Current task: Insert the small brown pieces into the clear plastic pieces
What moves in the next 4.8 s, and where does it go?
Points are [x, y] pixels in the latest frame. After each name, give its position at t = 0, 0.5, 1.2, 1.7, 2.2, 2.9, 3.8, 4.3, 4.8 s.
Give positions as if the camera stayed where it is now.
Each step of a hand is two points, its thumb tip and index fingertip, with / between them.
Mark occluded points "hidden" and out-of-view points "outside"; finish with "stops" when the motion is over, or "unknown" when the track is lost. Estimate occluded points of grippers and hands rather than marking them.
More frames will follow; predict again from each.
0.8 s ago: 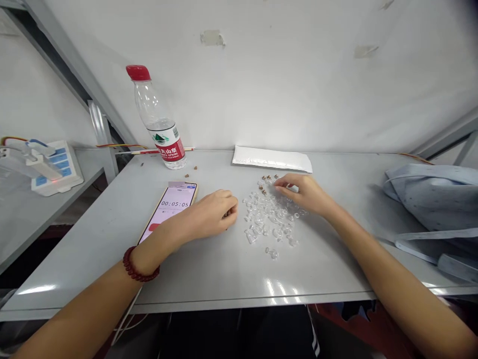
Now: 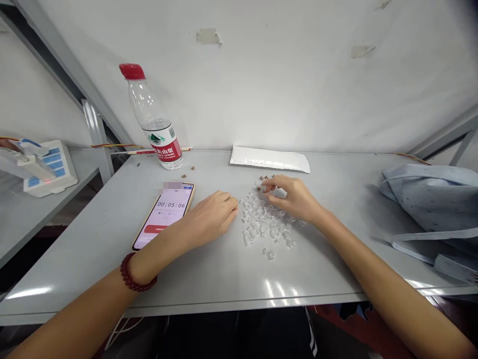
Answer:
small brown piece: [263, 189] [251, 203] hidden hidden hidden hidden hidden hidden hidden
small brown piece: [273, 177] [273, 177] [273, 177] [273, 177] [275, 178] [250, 197] hidden hidden hidden
left hand: [235, 209]/[231, 221] [251, 207]/[243, 223] [222, 209]/[218, 214] [222, 216]/[225, 215] [228, 221]/[226, 227] [250, 200]/[250, 211] [203, 215]/[222, 219] [214, 211]/[228, 214] [232, 200]/[241, 195]
right hand: [269, 194]/[260, 189] [260, 210]/[250, 208] [278, 190]/[274, 192] [279, 190]/[275, 192] [276, 183]/[275, 180] [252, 202]/[248, 204] [279, 188]/[280, 191] [272, 182]/[263, 179] [277, 182]/[274, 181]

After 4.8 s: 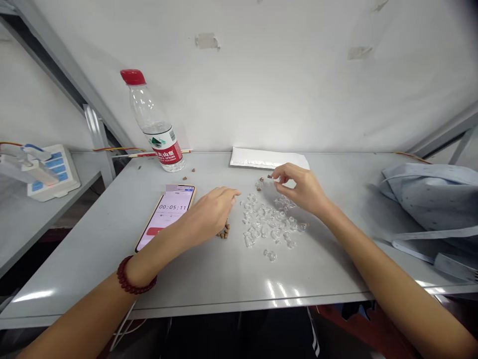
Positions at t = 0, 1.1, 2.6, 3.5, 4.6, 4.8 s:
small brown piece: [270, 177] [245, 204] hidden hidden hidden hidden
small brown piece: [261, 179] [261, 179] [267, 179] [249, 202] hidden hidden
left hand: [233, 201]/[241, 197] [242, 205]/[234, 219] [224, 207]/[228, 216] [245, 207]/[247, 214] [214, 213]/[227, 223] [216, 209]/[228, 215]
right hand: [277, 183]/[274, 183] [260, 207]/[251, 207] [276, 183]/[270, 183] [261, 209]/[248, 206] [275, 192]/[269, 194] [269, 187]/[257, 186]

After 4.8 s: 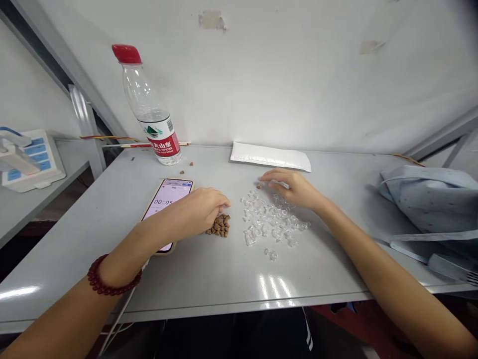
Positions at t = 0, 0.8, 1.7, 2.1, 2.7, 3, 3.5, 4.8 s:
small brown piece: [258, 186] [246, 195] hidden hidden hidden hidden hidden hidden
left hand: [216, 206]/[228, 212] [244, 197]/[241, 211] [232, 208]/[227, 217] [230, 209]/[227, 220] [229, 217]/[224, 226] [227, 218]/[225, 226] [231, 217]/[231, 219] [253, 212]/[256, 214]
right hand: [272, 184]/[259, 183] [259, 204]/[244, 198] [275, 191]/[273, 196] [271, 204]/[264, 203] [246, 249]/[243, 237] [249, 239]/[243, 238] [248, 232]/[242, 234] [259, 216]/[256, 198]

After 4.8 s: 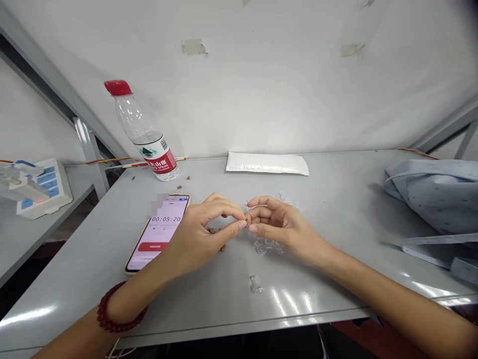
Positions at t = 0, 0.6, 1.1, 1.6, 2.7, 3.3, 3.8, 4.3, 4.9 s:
small brown piece: [246, 219] [246, 220] [223, 206] [219, 204] stops
clear plastic piece: [249, 222] [248, 224] [222, 213] stops
left hand: [244, 224]/[248, 226] [250, 229]/[250, 221] [227, 216]/[226, 208] [220, 226]/[223, 236] [244, 231]/[253, 230] [216, 216]/[212, 214] [198, 203]/[205, 204] unknown
right hand: [251, 228]/[248, 210] [252, 224]/[252, 207] [256, 248]/[259, 241] [266, 269]/[266, 272] [247, 229]/[241, 231] [246, 221]/[244, 224] [239, 199]/[238, 201] [246, 227]/[238, 227] [242, 226]/[234, 226]

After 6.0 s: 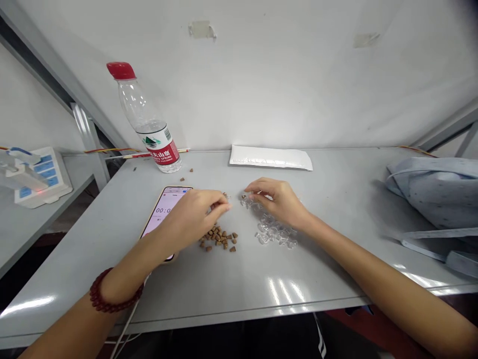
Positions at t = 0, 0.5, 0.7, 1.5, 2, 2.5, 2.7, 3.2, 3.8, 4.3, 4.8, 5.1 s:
small brown piece: hidden hidden hidden hidden hidden hidden hidden hidden hidden [234, 219] [241, 200] [242, 204]
left hand: [231, 206]/[227, 215] [216, 219]/[215, 230] [219, 223]/[217, 232] [219, 216]/[222, 221] [231, 206]/[239, 206] [235, 204]/[240, 206] [237, 205]/[242, 208] [240, 214]/[236, 218] [232, 237]/[236, 248] [234, 225]/[238, 229] [238, 204]/[243, 207] [241, 206]/[245, 202]
right hand: [251, 196]/[241, 196] [253, 205]/[244, 201] [251, 207]/[241, 203] [247, 206]/[241, 207] [256, 203]/[239, 201] [244, 201]/[238, 204] [245, 199]/[240, 204] [245, 212]/[240, 219] [253, 207]/[245, 205] [258, 211]/[254, 214] [245, 210]/[241, 212] [243, 205]/[243, 210]

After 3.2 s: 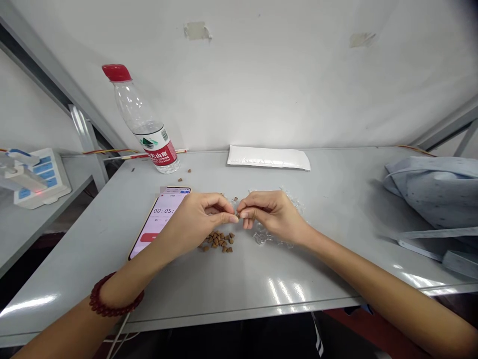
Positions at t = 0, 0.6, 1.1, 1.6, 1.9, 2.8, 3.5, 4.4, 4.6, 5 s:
small brown piece: hidden hidden [230, 219] [237, 200] [238, 204] [238, 198] stops
left hand: [237, 214]/[233, 218] [229, 236]/[233, 248] [231, 225]/[234, 229] [234, 205]/[239, 207] [237, 206]/[241, 202] [236, 216]/[237, 207] [229, 228]/[232, 232] [244, 219]/[234, 222] [248, 221]/[229, 223] [246, 226]/[229, 231]
right hand: [241, 212]/[236, 219] [251, 207]/[242, 205] [256, 210]/[252, 214] [241, 210]/[237, 212] [239, 205]/[239, 210] [249, 195]/[245, 195] [258, 194]/[247, 201] [244, 201]/[241, 199] [241, 210]/[238, 207] [240, 211]/[238, 210]

